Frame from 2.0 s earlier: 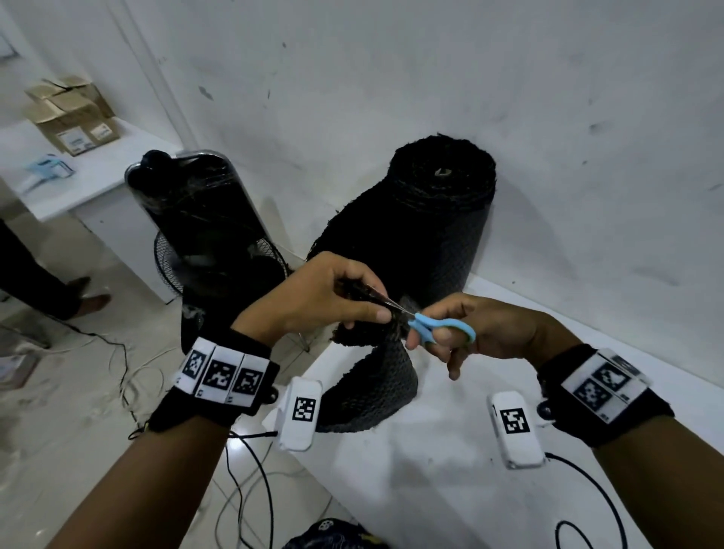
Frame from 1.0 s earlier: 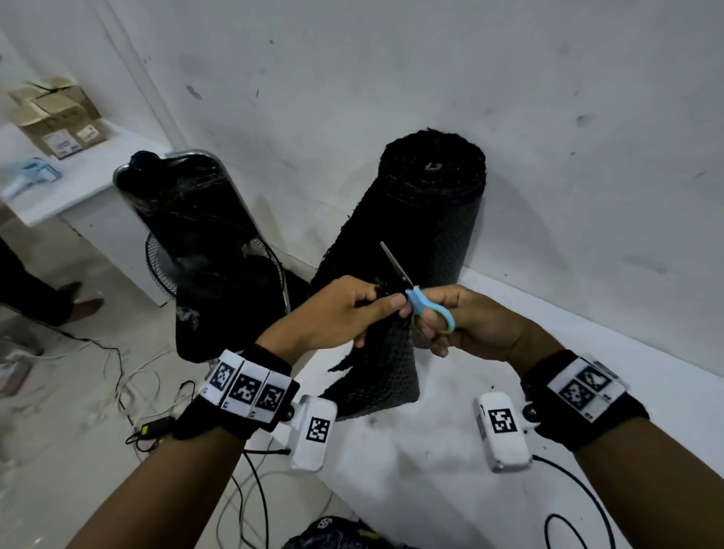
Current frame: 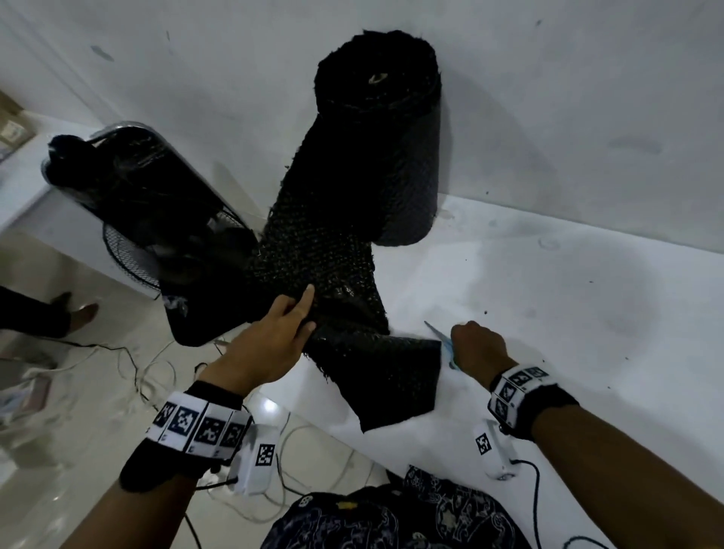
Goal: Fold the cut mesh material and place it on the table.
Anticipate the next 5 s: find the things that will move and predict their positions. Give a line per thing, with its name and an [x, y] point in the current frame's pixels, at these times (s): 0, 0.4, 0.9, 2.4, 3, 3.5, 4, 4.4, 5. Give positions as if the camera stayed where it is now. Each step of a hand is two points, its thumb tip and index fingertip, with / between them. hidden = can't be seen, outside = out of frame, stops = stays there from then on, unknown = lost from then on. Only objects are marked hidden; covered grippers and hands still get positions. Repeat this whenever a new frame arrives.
blue-handled scissors: [446, 342] [461, 350] stops
black mesh sheet: [368, 362] [381, 350] [448, 325] [610, 334] [604, 343] [605, 322] [625, 317] [652, 326] outside
left hand: [312, 322]/[310, 283] [335, 306]/[344, 270] [471, 281]/[457, 218] [576, 313]/[585, 281] [571, 312]/[603, 271] [605, 259]/[601, 276] [596, 280]/[608, 259] [633, 304]/[643, 248] outside
right hand: [457, 353]/[460, 342] [421, 350]/[423, 337] [497, 308]/[489, 289] outside outside outside outside outside outside

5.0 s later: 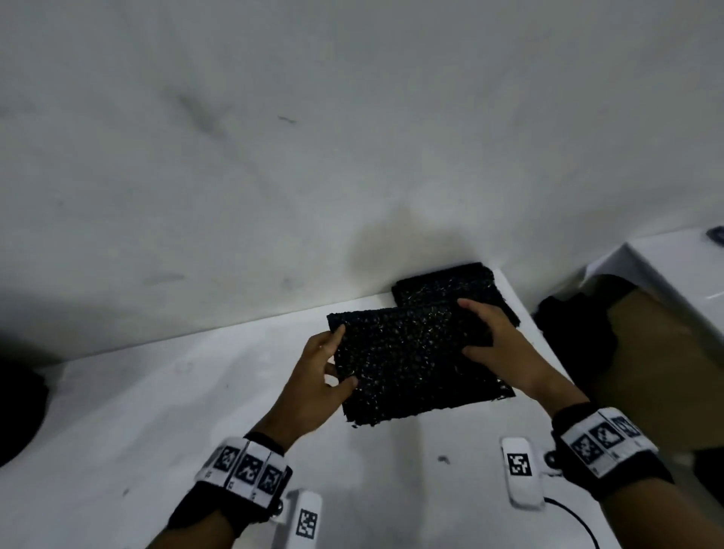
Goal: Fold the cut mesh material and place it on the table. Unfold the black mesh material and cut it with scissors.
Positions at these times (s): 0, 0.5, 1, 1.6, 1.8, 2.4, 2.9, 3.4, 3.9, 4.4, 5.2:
roll of black mesh: [18, 408] [18, 408] [18, 408] [18, 408] [18, 408] [18, 408] [18, 408] [18, 408] [18, 408] [18, 408] outside
black mesh sheet: [416, 360] [447, 317] [440, 323] [440, 328] [439, 329] [436, 327] [449, 303] [449, 303] [449, 303] hidden hidden
left hand: [358, 379]/[346, 324] [417, 316]/[401, 279] [421, 316]/[408, 281] [452, 317]/[433, 296] [448, 318]/[425, 285] [439, 319]/[412, 286] [382, 308]/[351, 276] [172, 423]/[125, 387] outside outside outside
right hand: [467, 352]/[460, 302] [494, 292]/[484, 256] [483, 291]/[479, 262] [454, 286]/[455, 269] [457, 284]/[459, 269] [454, 287]/[466, 267] [417, 302]/[428, 283] [260, 387]/[285, 349] outside outside outside

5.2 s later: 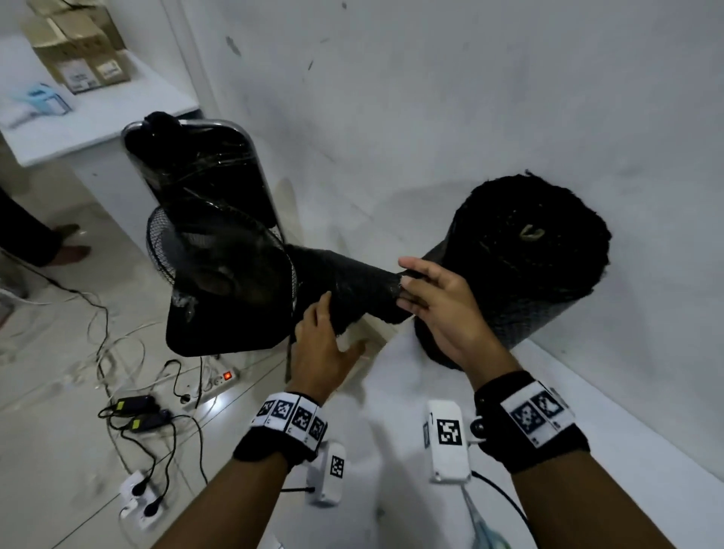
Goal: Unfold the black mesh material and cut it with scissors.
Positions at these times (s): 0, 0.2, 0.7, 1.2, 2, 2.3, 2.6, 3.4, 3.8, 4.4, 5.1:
roll of black mesh: [518, 269] [523, 271] [511, 276] [521, 278] [520, 284] [514, 289] [521, 291] [519, 299] [518, 299] [511, 289] [517, 297]
left hand: [360, 343]/[326, 298] [331, 349]/[335, 326] [285, 362]/[288, 353] [217, 360]/[210, 359] [173, 338]/[168, 337] [315, 372]/[317, 334] [307, 353]/[303, 376] [301, 348]/[309, 336] [317, 396]/[329, 391] [312, 385]/[320, 368] [297, 432]/[303, 377]
right hand: [406, 282]/[402, 263] [434, 293]/[433, 266] [372, 316]/[377, 316] [373, 323]/[396, 318] [350, 335]/[353, 338] [314, 345]/[321, 350] [373, 336]/[392, 319] [330, 404]/[332, 392] [355, 376]/[364, 357] [414, 453]/[419, 439] [503, 463]/[509, 432]

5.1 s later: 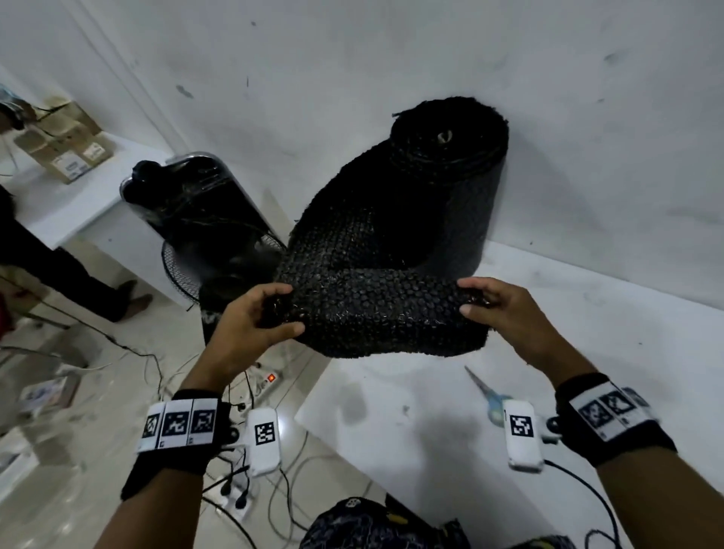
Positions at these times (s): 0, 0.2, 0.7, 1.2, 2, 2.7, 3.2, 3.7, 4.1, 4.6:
roll of black mesh: [445, 192] [447, 195] [449, 195] [448, 194] [449, 192] [448, 189] [448, 194] [453, 196] [460, 194] [470, 195]
left hand: [300, 328]/[294, 291] [297, 320]/[294, 295] [286, 283]/[279, 265] [294, 242]/[283, 259] [324, 270]/[326, 226] [378, 288]/[379, 272] [379, 312]/[393, 259] [388, 337]/[391, 327] [405, 377]/[400, 353] [391, 399]/[387, 378]
right hand: [462, 311]/[458, 285] [466, 301]/[461, 285] [469, 291]/[465, 288] [486, 287]/[483, 299] [507, 294]/[504, 304] [431, 292]/[423, 277] [431, 299]/[417, 290] [513, 388]/[509, 377] [498, 410]/[504, 406] [496, 417]/[502, 405]

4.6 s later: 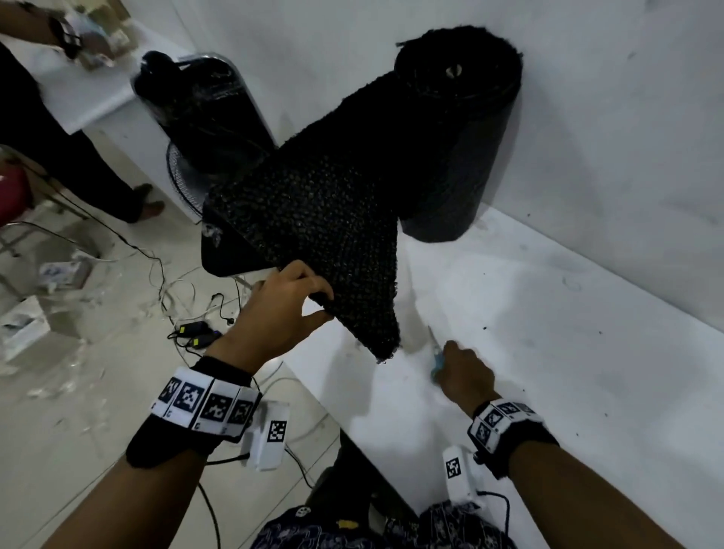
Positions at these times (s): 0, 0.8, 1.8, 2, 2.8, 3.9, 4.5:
blue-handled scissors: [438, 354] [507, 372] [469, 313] [480, 297] [498, 232] [476, 212] [463, 202]
left hand: [330, 321]/[331, 302] [346, 280]/[356, 265] [346, 255]/[356, 249] [350, 251]/[358, 246] [358, 249]/[367, 240] [373, 256]/[380, 237] [386, 266]/[387, 240]
right hand: [436, 366]/[446, 358] [458, 384]/[451, 362] [446, 350]/[428, 338] [447, 344]/[431, 333] [451, 325]/[432, 320] [437, 316]/[426, 312] [432, 304]/[419, 303]

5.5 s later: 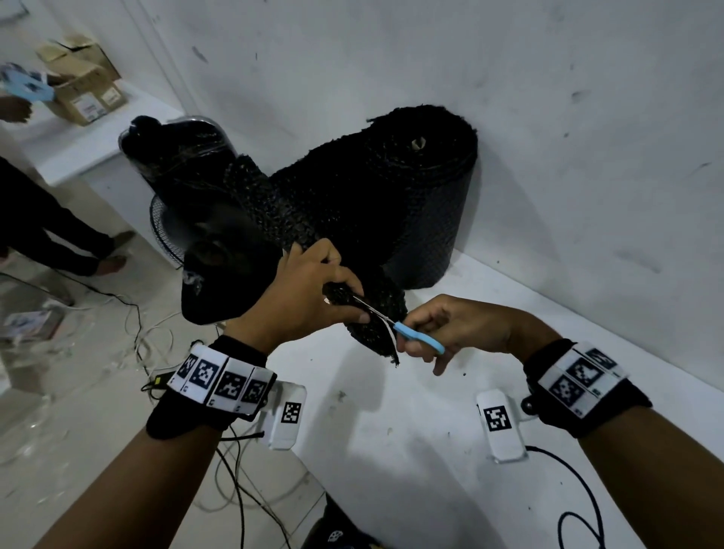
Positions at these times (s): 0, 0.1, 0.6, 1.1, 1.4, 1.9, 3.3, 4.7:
blue-handled scissors: [399, 327] [398, 327] [391, 322] [405, 323] [401, 316] [405, 318] [404, 307] [408, 300]
left hand: [369, 319]/[364, 295] [368, 320]/[362, 298] [374, 323]/[369, 300] [375, 314]/[373, 284] [376, 309]/[376, 279] [365, 309]/[367, 278] [370, 298]/[368, 283] [371, 295]/[371, 279]
right hand: [407, 353]/[397, 351] [409, 354]/[396, 350] [395, 348]/[388, 346] [413, 349]/[399, 347] [406, 343]/[396, 338] [411, 345]/[402, 342] [409, 330]/[404, 332] [415, 322]/[404, 326]

